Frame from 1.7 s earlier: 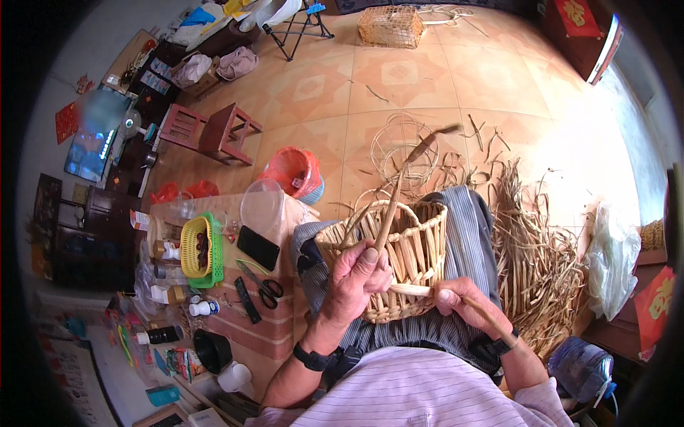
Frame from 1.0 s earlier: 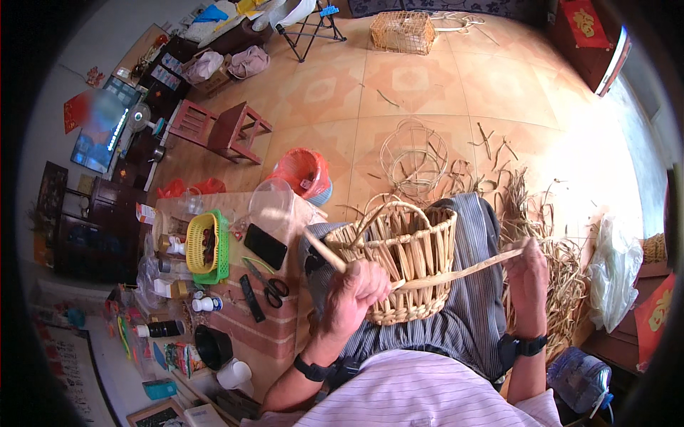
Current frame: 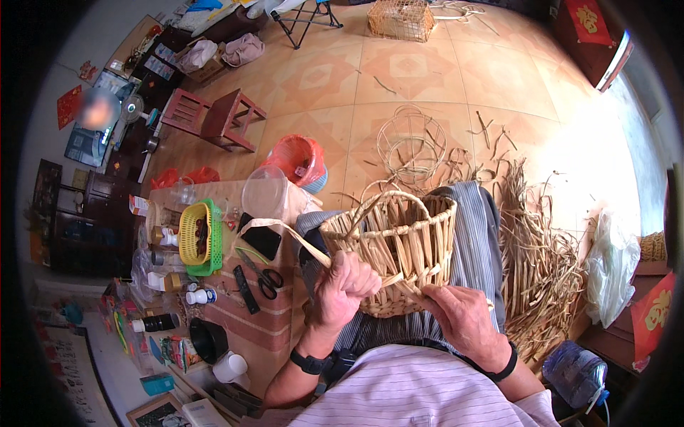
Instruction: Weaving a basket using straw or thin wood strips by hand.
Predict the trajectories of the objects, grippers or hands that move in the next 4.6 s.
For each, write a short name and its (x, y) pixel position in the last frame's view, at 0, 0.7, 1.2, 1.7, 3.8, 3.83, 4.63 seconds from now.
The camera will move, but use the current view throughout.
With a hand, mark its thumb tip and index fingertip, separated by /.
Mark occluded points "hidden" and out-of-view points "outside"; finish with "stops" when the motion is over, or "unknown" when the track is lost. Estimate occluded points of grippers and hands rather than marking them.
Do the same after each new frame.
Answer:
long straw strip with a thick dark tip: (298, 237) (295, 244) (297, 246) (295, 250) (315, 216) (315, 216) (302, 220)
pale tapered straw strip: (427, 302) (423, 300) (482, 292) (419, 297) hidden hidden (396, 299)
left hand: (334, 250)/(343, 286) (335, 262)/(342, 288) (332, 257)/(343, 289) (332, 263)/(344, 295) (335, 246)/(339, 269) (335, 246)/(339, 270) (325, 245)/(328, 272)
right hand: (427, 305)/(430, 294) (430, 300)/(441, 299) (415, 290)/(422, 288) (428, 297)/(439, 289) (393, 260)/(386, 254) (393, 260)/(387, 253) (424, 206)/(409, 199)

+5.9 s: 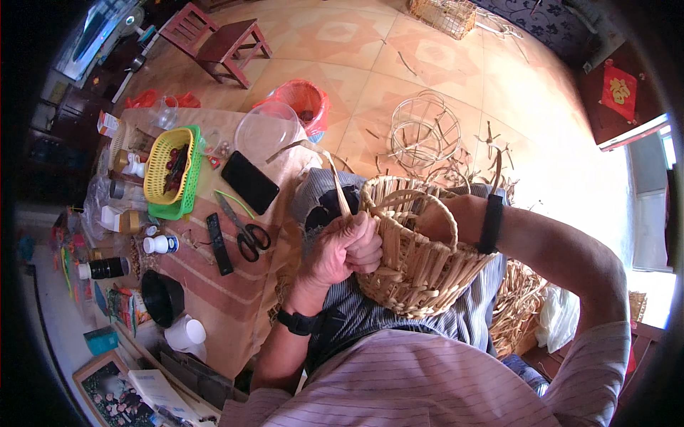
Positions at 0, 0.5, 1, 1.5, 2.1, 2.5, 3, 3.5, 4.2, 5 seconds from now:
woven straw basket with handles: (422, 248) (424, 245) (430, 252) (425, 248) (422, 247) (426, 246) (434, 250) (444, 248) (432, 245) (436, 248)
long straw strip with a thick dark tip: (338, 184) (396, 282) (437, 302) (429, 322) (442, 328) (453, 321) (309, 282) (332, 236) (351, 216) (367, 202)
pale tapered straw strip: hidden hidden hidden hidden (400, 307) (404, 307) (395, 286) (423, 263) (464, 258) (515, 285)
left hand: (358, 211)/(349, 247) (408, 275)/(399, 269) (403, 276)/(402, 266) (398, 273)/(399, 266) (396, 282)/(405, 266) (396, 281)/(402, 272) (354, 295)/(350, 287) (391, 268)/(392, 255) (406, 261)/(406, 238) (420, 244)/(412, 237)
right hand: (419, 249)/(406, 237) (458, 228)/(450, 222) (458, 225)/(462, 213) (431, 257)/(416, 254) (426, 262)/(407, 244) (431, 246)/(421, 241) (453, 238)/(455, 226) (419, 274)/(430, 250) (482, 288)/(443, 302) (455, 324)/(450, 294)

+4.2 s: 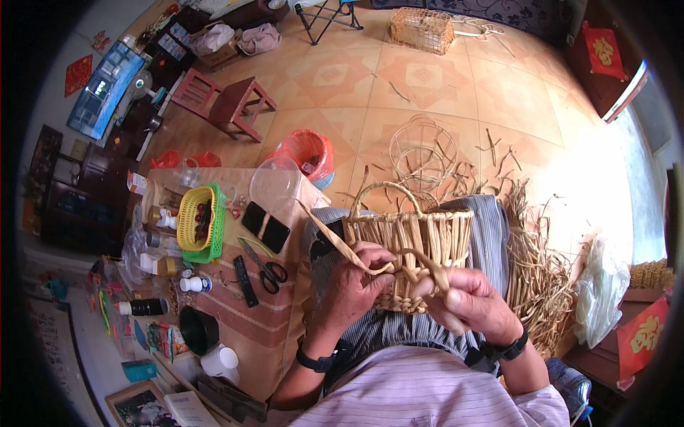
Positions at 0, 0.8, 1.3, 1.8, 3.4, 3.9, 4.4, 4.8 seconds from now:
long straw strip with a thick dark tip: (340, 244) (342, 230) (502, 262) (496, 250) (273, 295) (329, 347) (341, 340) (285, 320)
pale tapered straw strip: (430, 265) (503, 285) (445, 283) (471, 280) (417, 308) (427, 295) (414, 315) (390, 306)
left hand: (395, 278)/(390, 256) (393, 259)/(386, 253) (384, 266)/(382, 255) (412, 272)/(410, 254) (390, 278)/(386, 275) (398, 287)/(404, 274) (391, 283)/(400, 275) (388, 268)/(396, 265)
right hand: (449, 290)/(418, 307) (445, 329)/(439, 302) (442, 287)/(435, 305) (487, 281)/(467, 283) (423, 264)/(432, 268) (428, 233)/(411, 237) (416, 260)/(387, 259) (428, 236)/(427, 229)

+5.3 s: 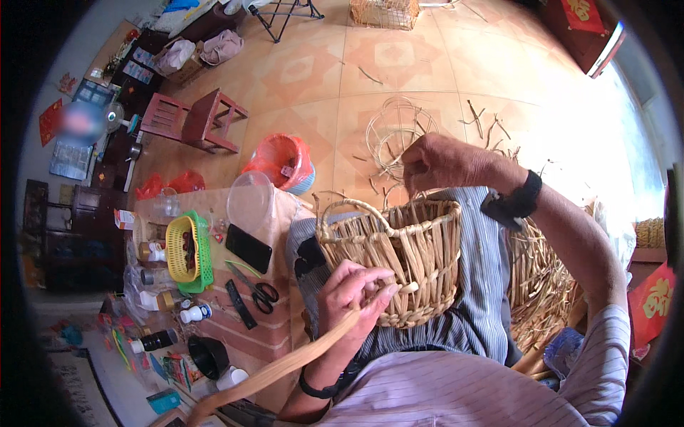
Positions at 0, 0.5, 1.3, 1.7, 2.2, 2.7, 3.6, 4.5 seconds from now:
woven straw basket with handles: (391, 263) (393, 268) (394, 267) (391, 267) (412, 246) (399, 270) (389, 273) (390, 267)
long straw strip with a thick dark tip: (283, 365) (488, 242) (495, 260) (456, 236) (396, 202) (336, 171) (426, 213) (481, 261)
pale tapered straw strip: (393, 165) hidden hidden hidden hidden (462, 287) (446, 280) (442, 268)
left hand: (397, 289)/(392, 275) (395, 286)/(390, 265) (395, 285)/(393, 270) (363, 280)/(350, 261) (316, 272)/(322, 259) (384, 296)/(375, 269) (378, 286)/(381, 271) (376, 299)/(371, 264)
right hand: (416, 182)/(424, 176) (398, 251)/(395, 251) (400, 250)/(378, 243) (359, 207)/(356, 198) (370, 285)/(372, 273) (512, 238)/(497, 263) (446, 286)/(434, 285) (478, 248)/(472, 276)

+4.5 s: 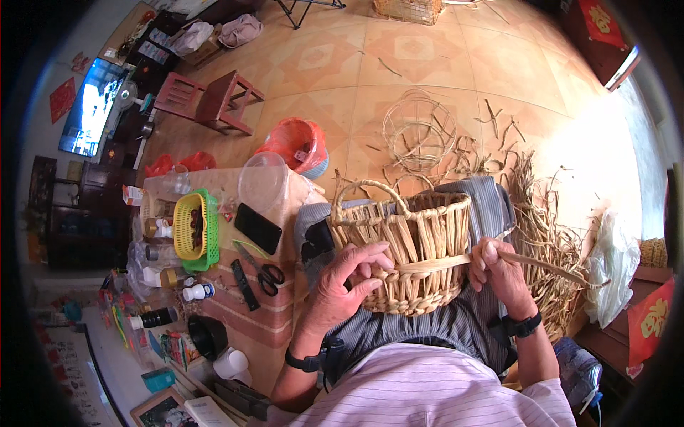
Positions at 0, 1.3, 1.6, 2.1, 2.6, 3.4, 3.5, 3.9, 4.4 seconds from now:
long straw strip with a thick dark tip: (492, 256) (504, 274) (527, 316) (452, 325) (434, 332) hidden hidden hidden hidden
pale tapered straw strip: (454, 259) (478, 263) (485, 268) (359, 206) (368, 195) hidden hidden hidden hidden
left hand: (385, 286)/(384, 250) (391, 264)/(400, 256) (445, 270)/(442, 267) (379, 247)/(387, 257) (377, 261)/(384, 273) (409, 275)/(404, 265) (408, 270)/(402, 260) (415, 261)/(410, 248) (401, 264)/(395, 261)
right hand: (491, 242)/(482, 271) (525, 275)/(509, 282) (547, 325)/(524, 317) (469, 315)/(476, 327) (436, 313)/(446, 332) (421, 300)/(429, 300) (420, 301)/(430, 299) (419, 293)/(428, 295) (418, 300)/(430, 305)

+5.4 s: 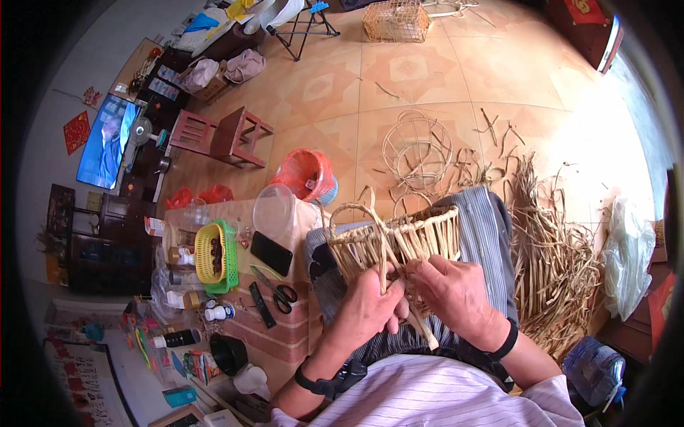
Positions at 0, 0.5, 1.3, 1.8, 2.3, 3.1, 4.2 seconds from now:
long straw strip with a thick dark tip: (425, 333) (431, 329) (431, 330) (401, 343) (420, 332) (462, 262) (420, 287)
pale tapered straw strip: (383, 243) (393, 246) (413, 259) (336, 253) (390, 329) (349, 302) (424, 315)
left hand: (403, 282)/(405, 286) (413, 282)/(413, 273) (408, 270)/(402, 259) (376, 282)/(383, 287) (394, 296)/(399, 280) (378, 311)/(365, 306) (398, 283)/(395, 273)
right hand: (416, 287)/(415, 273) (425, 280)/(424, 270) (423, 281)/(427, 281) (438, 277)/(437, 275) (448, 273)/(453, 274) (497, 254)/(502, 251) (428, 312)/(428, 302)

